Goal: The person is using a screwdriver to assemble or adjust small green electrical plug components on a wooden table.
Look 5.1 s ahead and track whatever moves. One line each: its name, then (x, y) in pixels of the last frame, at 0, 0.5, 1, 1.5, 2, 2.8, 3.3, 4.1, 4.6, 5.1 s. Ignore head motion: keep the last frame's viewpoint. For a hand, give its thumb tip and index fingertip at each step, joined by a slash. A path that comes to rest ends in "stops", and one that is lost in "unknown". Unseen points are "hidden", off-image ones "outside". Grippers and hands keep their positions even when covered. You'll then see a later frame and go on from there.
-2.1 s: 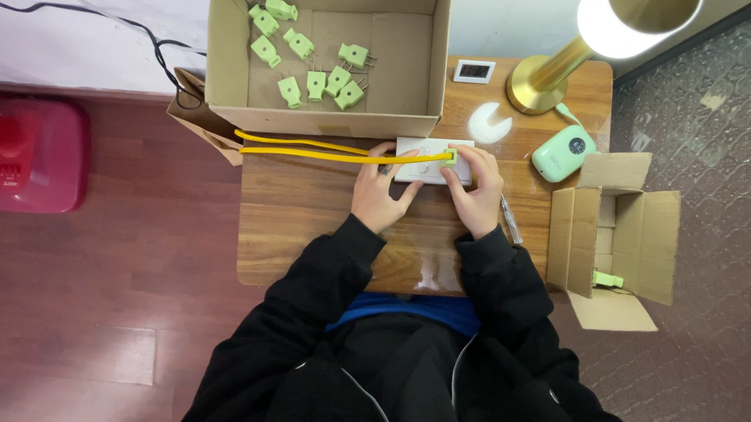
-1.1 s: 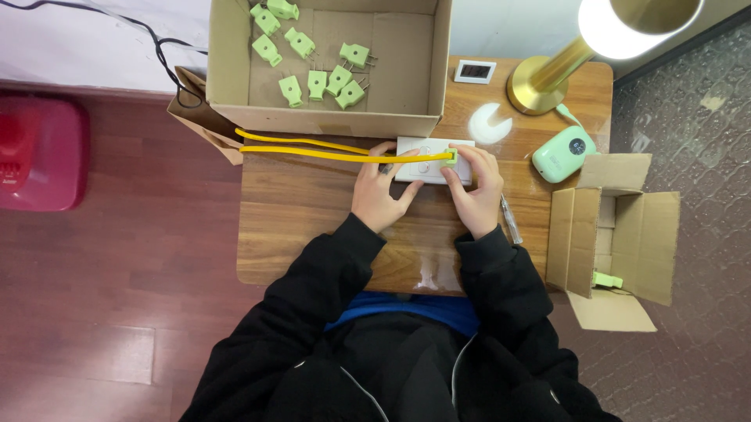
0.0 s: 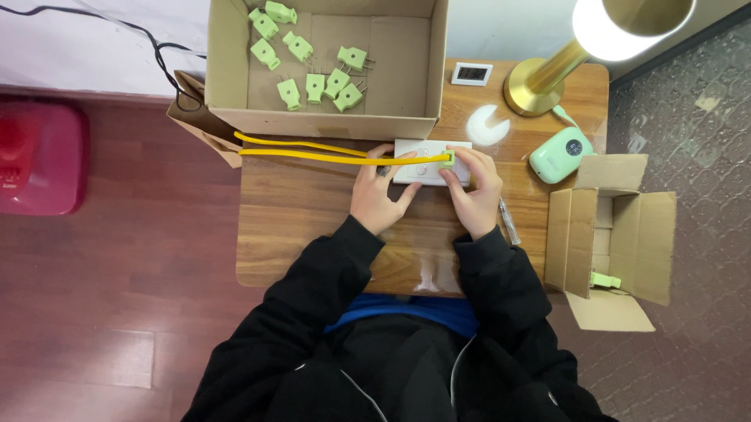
left hand: (419, 184)/(415, 153) (419, 184)/(415, 153) (419, 184)/(414, 153) (419, 183)/(414, 153) (419, 183)/(414, 152) (419, 184)/(414, 152) (420, 183)/(423, 157) (420, 184)/(424, 164) (420, 182)/(422, 167) (420, 182)/(417, 154)

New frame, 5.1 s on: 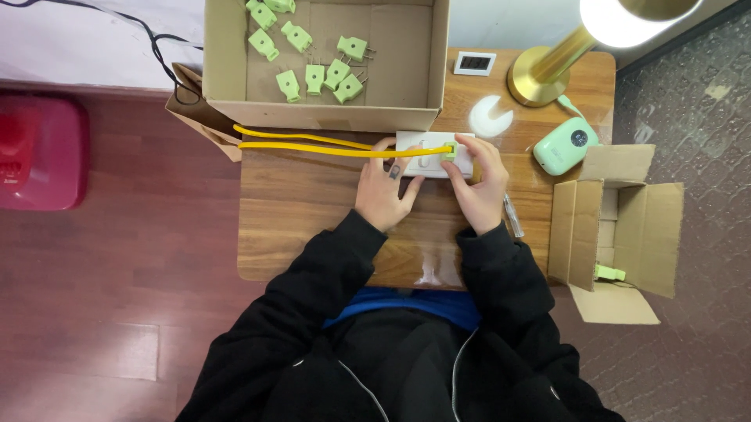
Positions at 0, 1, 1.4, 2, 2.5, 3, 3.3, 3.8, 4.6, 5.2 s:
green two-pin plug: (451, 150) (452, 149) (450, 156) (436, 207) (425, 225) (425, 223) stops
clear-handled screwdriver: (510, 212) (510, 212) (510, 212) (510, 212) (510, 212) (509, 197) (523, 214) (453, 223) (433, 212) (438, 223)
yellow cable: (330, 150) (332, 150) (330, 155) (321, 181) (309, 186) (310, 183) (307, 184) stops
left hand: (421, 175)/(418, 146) (422, 175)/(412, 139) (420, 175)/(410, 138) (422, 237)/(425, 229) (425, 233)/(420, 221) (432, 230)/(423, 214) stops
right hand: (443, 160)/(457, 135) (448, 153)/(445, 137) (445, 159)/(445, 142) (438, 215)/(437, 194) (448, 223)/(455, 202) (505, 208)/(521, 212) (507, 203)/(525, 205) (445, 212)/(459, 209) (430, 209)/(436, 208) (426, 223)/(441, 214)

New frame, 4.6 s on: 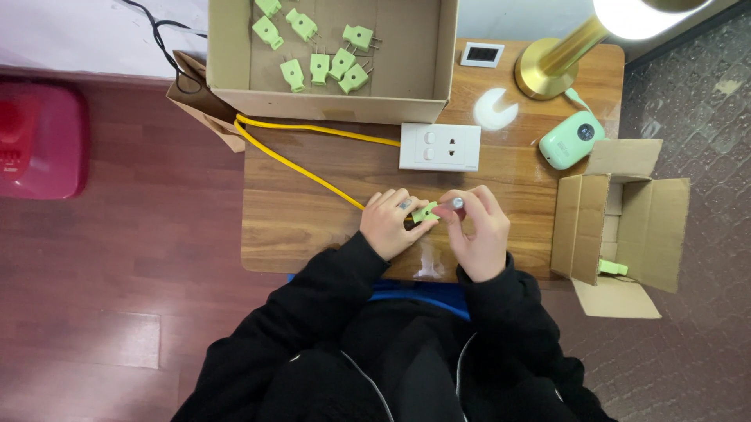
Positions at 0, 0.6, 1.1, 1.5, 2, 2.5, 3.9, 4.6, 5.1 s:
right hand: (436, 202)/(442, 201) (432, 216)/(447, 208) (439, 218)/(457, 204) (443, 219)/(444, 193) (457, 209)/(434, 196) (456, 214)/(435, 210) (434, 226)/(445, 203) (437, 223)/(449, 201) (459, 209)/(438, 196)

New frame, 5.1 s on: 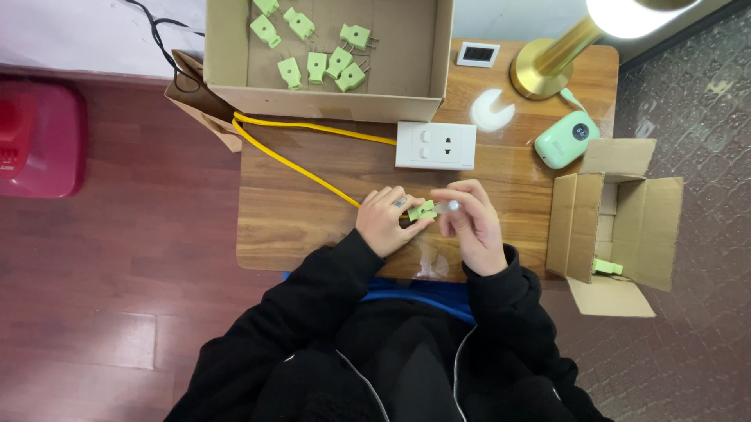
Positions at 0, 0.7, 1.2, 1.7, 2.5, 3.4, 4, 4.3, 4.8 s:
clear-handled screwdriver: (446, 207) (444, 209) (524, 202) (509, 182) stops
left hand: (430, 218)/(418, 205) (431, 219)/(419, 205) (431, 219)/(419, 205) (429, 220)/(421, 203) (429, 216)/(425, 199) (415, 228)/(410, 206) (403, 222)/(399, 219) stops
right hand: (455, 205)/(434, 192) (438, 211)/(439, 199) (522, 200)/(536, 197) (512, 207)/(521, 197) (457, 205)/(451, 194) (427, 229)/(428, 208) (435, 217)/(439, 197) (447, 204)/(445, 191) (449, 200)/(442, 194)

